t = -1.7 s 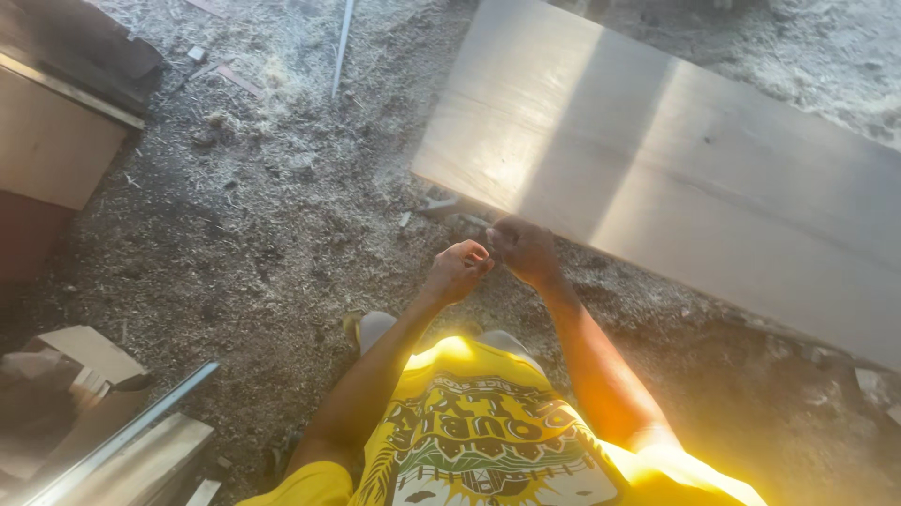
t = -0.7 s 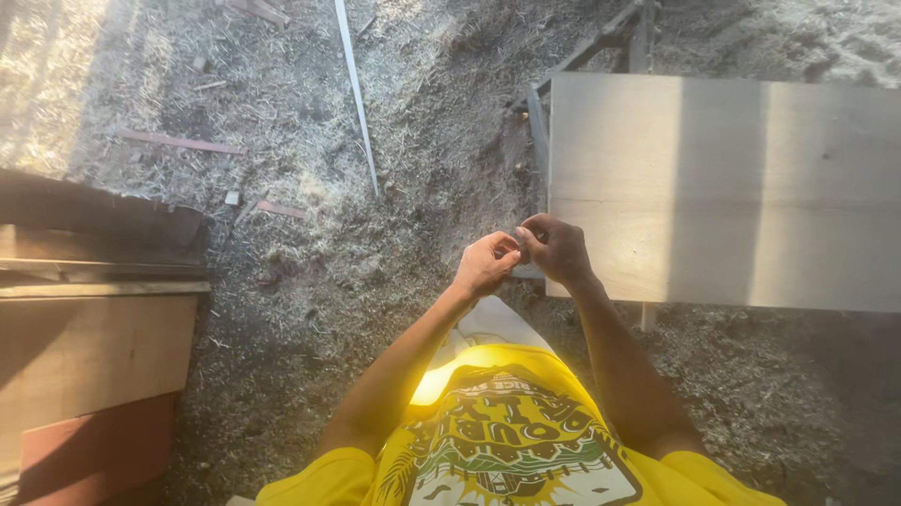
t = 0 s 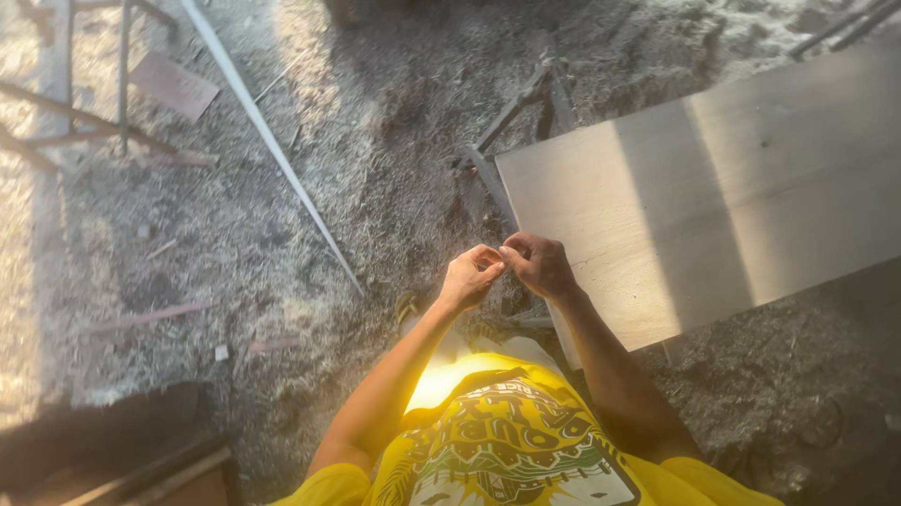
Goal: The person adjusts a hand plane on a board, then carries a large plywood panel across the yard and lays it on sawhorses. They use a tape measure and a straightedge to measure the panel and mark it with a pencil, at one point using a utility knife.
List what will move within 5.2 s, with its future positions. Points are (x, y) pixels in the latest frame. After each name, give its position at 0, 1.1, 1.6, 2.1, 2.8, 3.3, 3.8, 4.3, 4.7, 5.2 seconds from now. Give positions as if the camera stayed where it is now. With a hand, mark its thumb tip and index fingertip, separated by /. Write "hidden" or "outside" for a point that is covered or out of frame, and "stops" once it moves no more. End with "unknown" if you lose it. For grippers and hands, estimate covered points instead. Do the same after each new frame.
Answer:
left hand: (503, 265)/(497, 260) (568, 315)/(567, 310) (708, 409)/(705, 404) (771, 391)/(760, 378) (770, 338)/(753, 329) (705, 359)/(692, 352) (524, 344)/(516, 336) (386, 287)/(384, 282) (290, 178)/(291, 175) (190, 59)/(194, 63)
right hand: (504, 251)/(507, 248) (586, 307)/(589, 308) (733, 407)/(734, 403) (785, 393)/(779, 389) (794, 343)/(786, 331) (721, 358)/(713, 350) (541, 336)/(538, 327) (391, 274)/(392, 270) (280, 155)/(281, 153) (179, 31)/(182, 31)

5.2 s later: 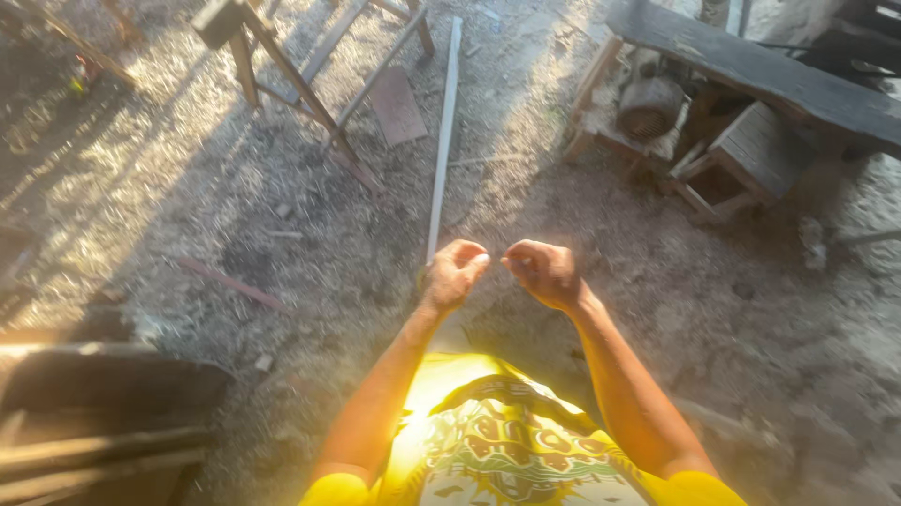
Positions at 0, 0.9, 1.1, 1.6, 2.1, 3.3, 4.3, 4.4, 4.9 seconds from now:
light brown wooden sawhorse: (313, 59) (313, 59) (313, 59) (313, 59) (313, 59) (339, 54) outside outside outside
left hand: (485, 258)/(483, 256) outside outside outside outside outside outside outside outside
right hand: (505, 258)/(506, 254) outside outside outside outside outside outside outside outside

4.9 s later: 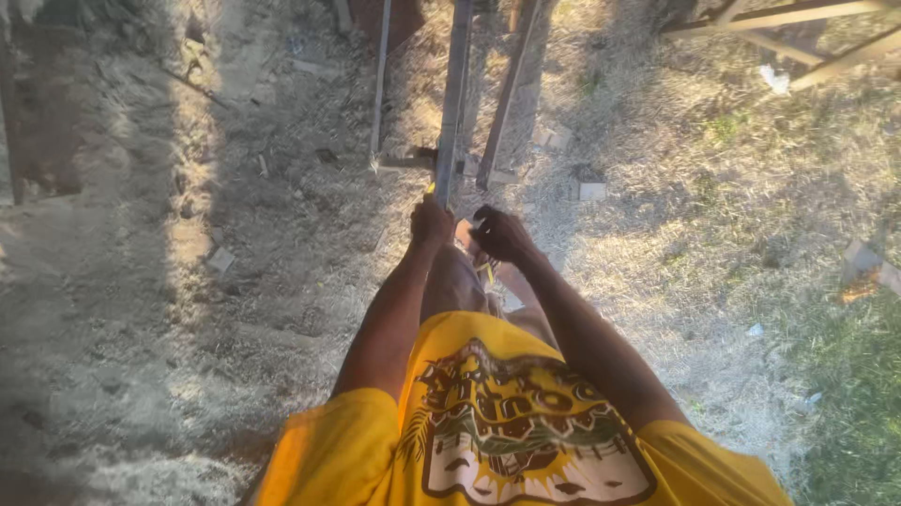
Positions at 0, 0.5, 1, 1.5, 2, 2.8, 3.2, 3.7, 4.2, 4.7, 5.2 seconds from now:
light brown wooden sawhorse: (453, 67) (451, 69) (496, 150) stops
dark-topped wooden sawhorse: (802, 28) (802, 28) (802, 28) (802, 28) (802, 28) outside (833, 57) (787, 130) (809, 134) (794, 127) (786, 136)
left hand: (452, 206)/(433, 199) (443, 218)/(422, 203) (488, 185)/(453, 150) (758, 183)/(745, 159) outside/(869, 99) outside outside (876, 279)/(844, 273) (894, 282)/(862, 265) (882, 277)/(868, 253) (860, 269)/(831, 270)
right hand: (472, 232)/(478, 217) (496, 237)/(502, 223) (518, 196)/(525, 183) (769, 183)/(776, 178) (838, 148)/(849, 145) (867, 108)/(861, 114) (861, 210)/(858, 209) (795, 280)/(795, 276) (821, 277)/(822, 275) (828, 279)/(820, 277) (838, 292)/(827, 287)

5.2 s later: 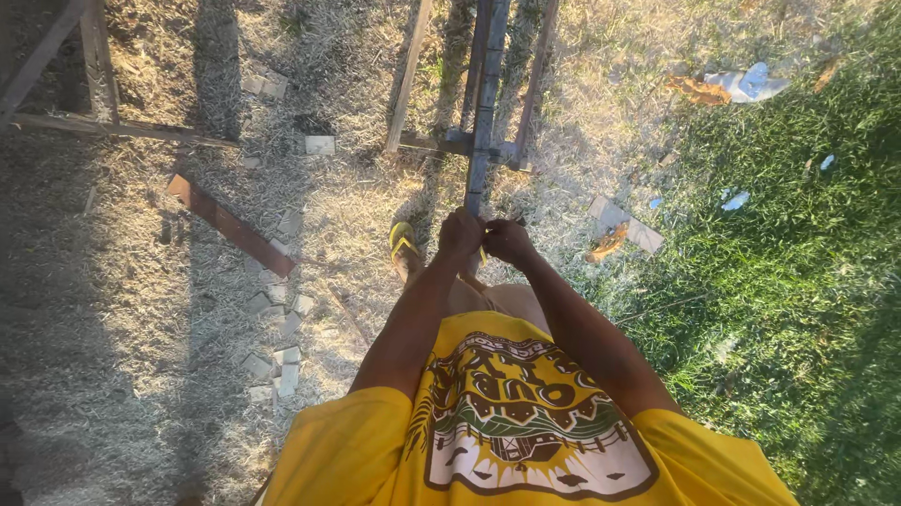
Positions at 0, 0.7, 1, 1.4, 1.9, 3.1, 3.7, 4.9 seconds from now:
left hand: (484, 212)/(468, 215) (497, 228)/(483, 228) (480, 233)/(465, 234) (478, 222)/(471, 226) (485, 227)/(459, 223) (156, 410)/(166, 406) outside outside
right hand: (484, 240)/(482, 235) (497, 231)/(497, 219) (483, 235)/(486, 225) (478, 224)/(477, 215) (477, 236)/(484, 235) (173, 392)/(180, 386) outside outside

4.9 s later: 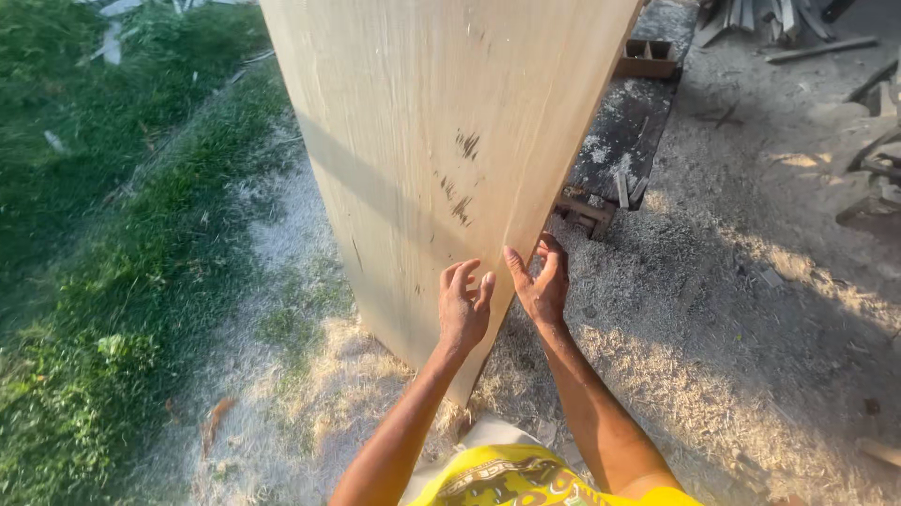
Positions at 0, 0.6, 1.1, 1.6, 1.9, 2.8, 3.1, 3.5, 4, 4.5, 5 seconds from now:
large plywood panel with dark marks: (443, 141) (436, 147) (425, 148) (415, 117) (403, 136) (314, 146) (314, 146) (294, 170) (277, 179) (285, 167) (334, 153)
left hand: (492, 278)/(479, 264) (491, 271)/(486, 243) (422, 283)/(421, 253) (393, 270)/(393, 243) (365, 270)/(364, 242) (272, 183)/(245, 139) (231, 152)/(176, 108) (209, 145)/(147, 105) (204, 168)/(159, 116) (198, 135)/(197, 114) (246, 146)/(251, 124)
right hand: (510, 253)/(535, 241) (516, 250)/(540, 250) (532, 246)/(552, 254) (515, 264)/(542, 268) (511, 278)/(532, 282) (366, 252)/(433, 274) (242, 186)/(273, 154) (214, 180)/(221, 135) (210, 208)/(206, 154) (225, 200)/(227, 163) (270, 183)/(298, 176)

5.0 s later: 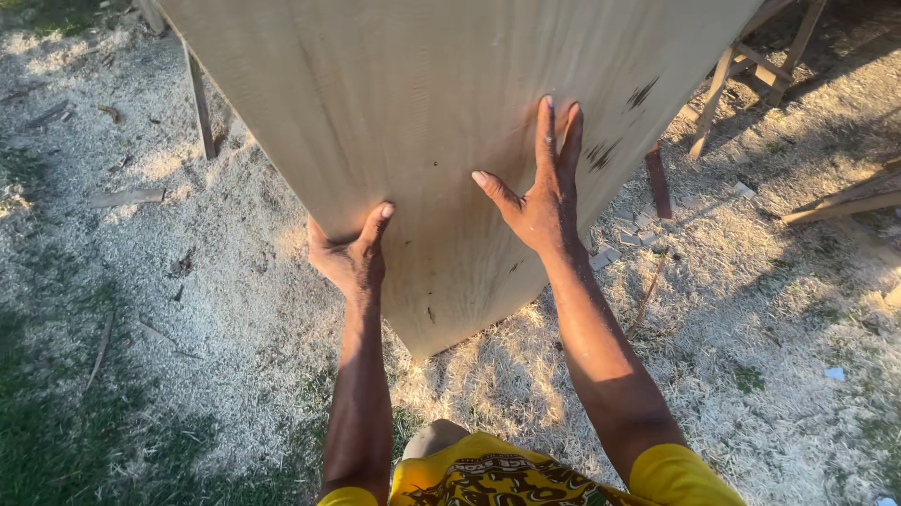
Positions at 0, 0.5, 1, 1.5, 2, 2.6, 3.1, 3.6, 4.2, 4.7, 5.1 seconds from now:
large plywood panel with dark marks: (458, 126) (530, 90) (652, 78) (724, 90) (863, 122) outside outside outside outside (887, 45) (891, 1)
left hand: (386, 205)/(346, 198) (470, 153)/(421, 147) (608, 87)/(540, 97) (732, 51)/(655, 62) outside/(829, 56) outside (892, 193)/(840, 180) outside/(888, 145) outside outside outside
right hand: (476, 177)/(554, 101) (557, 136)/(646, 68) (719, 109)/(796, 80) (806, 160)/(811, 174) (887, 209)/(839, 213) outside/(867, 320) outside/(856, 333) outside/(834, 336) unknown

